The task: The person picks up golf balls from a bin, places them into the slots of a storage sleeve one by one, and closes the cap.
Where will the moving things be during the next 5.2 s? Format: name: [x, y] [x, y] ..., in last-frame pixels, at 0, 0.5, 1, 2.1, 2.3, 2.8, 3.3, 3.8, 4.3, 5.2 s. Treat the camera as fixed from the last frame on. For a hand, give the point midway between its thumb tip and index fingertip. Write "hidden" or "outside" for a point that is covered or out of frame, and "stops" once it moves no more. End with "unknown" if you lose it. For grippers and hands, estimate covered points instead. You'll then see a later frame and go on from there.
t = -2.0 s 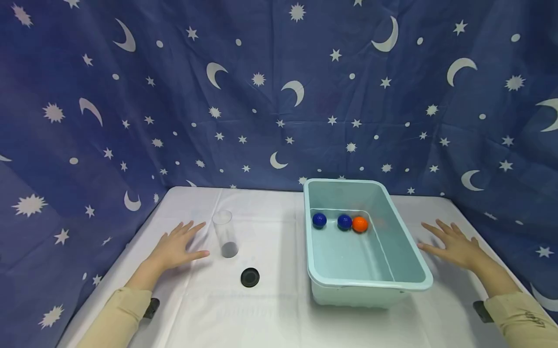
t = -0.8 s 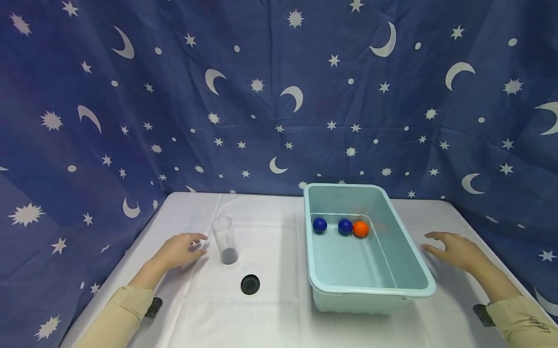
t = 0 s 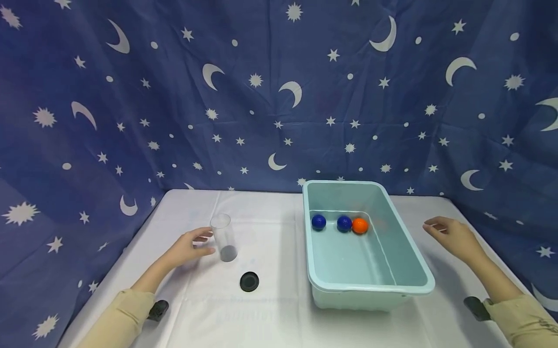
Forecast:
clear plastic tube sleeve: [224, 238] [224, 238] [225, 239] [226, 238] [227, 237] [230, 235] [241, 236] [253, 236] [262, 236] [268, 233]
left hand: [214, 238] [221, 231] [228, 232] [230, 230] [231, 230] [235, 228] [246, 229] [258, 229] [267, 229] [274, 228]
right hand: [424, 226] [421, 221] [420, 214] [370, 201] [359, 199] [338, 208] [324, 213] [320, 215] [315, 218] [314, 225]

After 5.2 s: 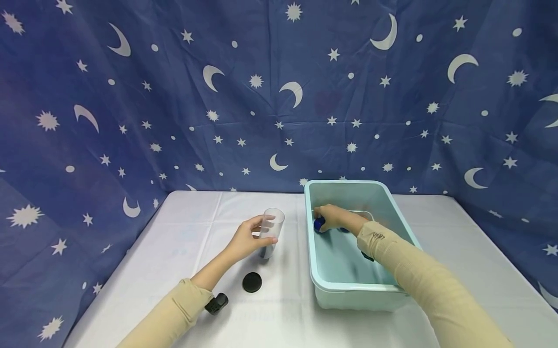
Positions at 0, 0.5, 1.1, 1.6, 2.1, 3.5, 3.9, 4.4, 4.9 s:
clear plastic tube sleeve: [270, 234] [269, 233] [271, 230] [273, 227] [276, 221] [279, 224] [277, 227] stops
blue golf ball: [320, 224] [324, 219] [330, 209] [329, 201] [323, 192] [266, 242] [263, 246] stops
left hand: [276, 228] [275, 228] [277, 225] [279, 221] [281, 217] [286, 218] [283, 221] stops
right hand: [317, 225] [321, 220] [326, 211] [327, 202] [322, 192] [313, 200] [320, 199] [324, 203] [328, 207]

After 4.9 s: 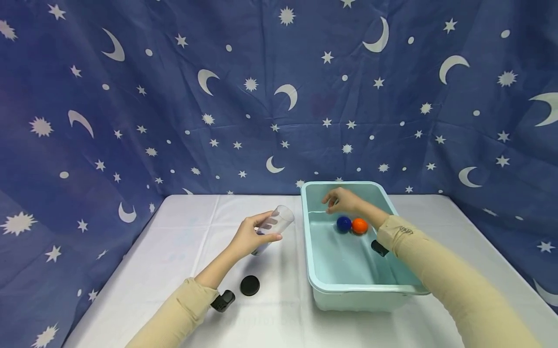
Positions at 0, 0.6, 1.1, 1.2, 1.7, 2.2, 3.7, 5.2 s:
blue golf ball: [344, 224] [344, 224] [343, 226] [343, 226] [342, 230] [341, 225] [323, 204] [274, 232]
right hand: [324, 208] [335, 220] [338, 223] [338, 224] [339, 231] [337, 228] [321, 202] [314, 202]

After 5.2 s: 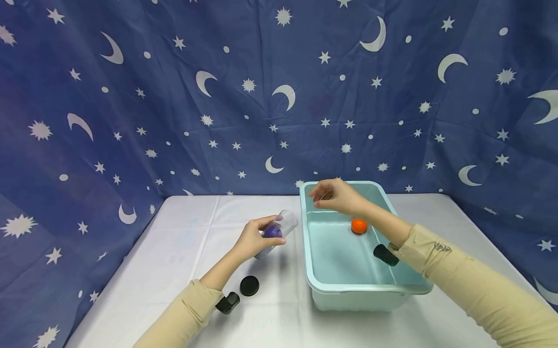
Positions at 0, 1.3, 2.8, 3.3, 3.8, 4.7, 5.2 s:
orange golf ball: [359, 225] [359, 225] [358, 228] [355, 230] [353, 228] [343, 213] [331, 200]
right hand: [312, 202] [332, 206] [355, 223] [358, 232] [351, 232] [338, 216] [328, 202]

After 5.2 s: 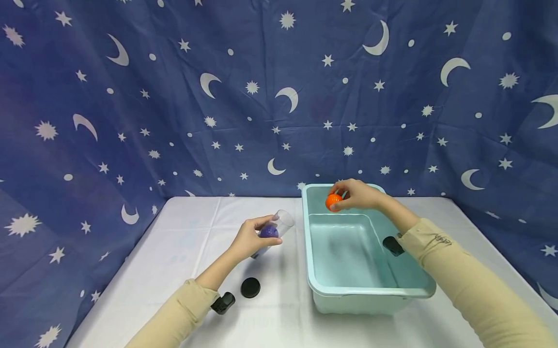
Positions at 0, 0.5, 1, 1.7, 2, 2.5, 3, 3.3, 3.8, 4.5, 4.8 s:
clear plastic tube sleeve: [273, 233] [276, 233] [278, 231] [279, 232] [277, 233] [265, 234] [252, 236] [244, 236] [230, 241] [224, 244] [223, 244]
blue golf ball: [259, 251] [262, 251] [266, 249] [267, 248] [266, 251] [259, 250] [250, 252] [244, 251] [231, 255] [226, 258] [226, 258]
blue golf ball: [269, 232] [272, 232] [275, 230] [275, 231] [273, 232] [263, 234] [252, 236] [244, 238] [229, 243] [223, 247] [223, 247]
orange golf ball: [334, 202] [326, 202] [309, 203] [286, 221] [282, 222] [268, 221] [254, 223] [243, 224] [227, 229] [220, 234] [220, 234]
left hand: [278, 228] [281, 227] [284, 226] [285, 225] [283, 227] [270, 226] [256, 227] [246, 227] [232, 231] [225, 237] [224, 240]
right hand: [330, 204] [322, 203] [305, 205] [293, 208] [295, 210] [295, 223] [288, 239] [283, 251] [274, 266] [249, 292] [243, 291]

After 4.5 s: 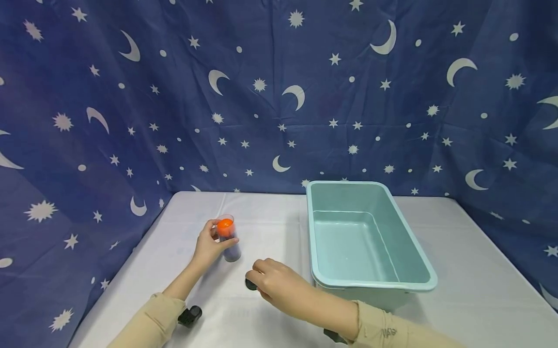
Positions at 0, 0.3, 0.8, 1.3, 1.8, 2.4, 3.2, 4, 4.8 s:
round black cap: [251, 282] [251, 282] [251, 282] [251, 282] [252, 281] [251, 280] [249, 284] [251, 273] [252, 236]
right hand: [255, 284] [248, 283] [247, 276] [251, 276] [247, 278] [249, 284] [247, 285] [253, 277] [248, 239]

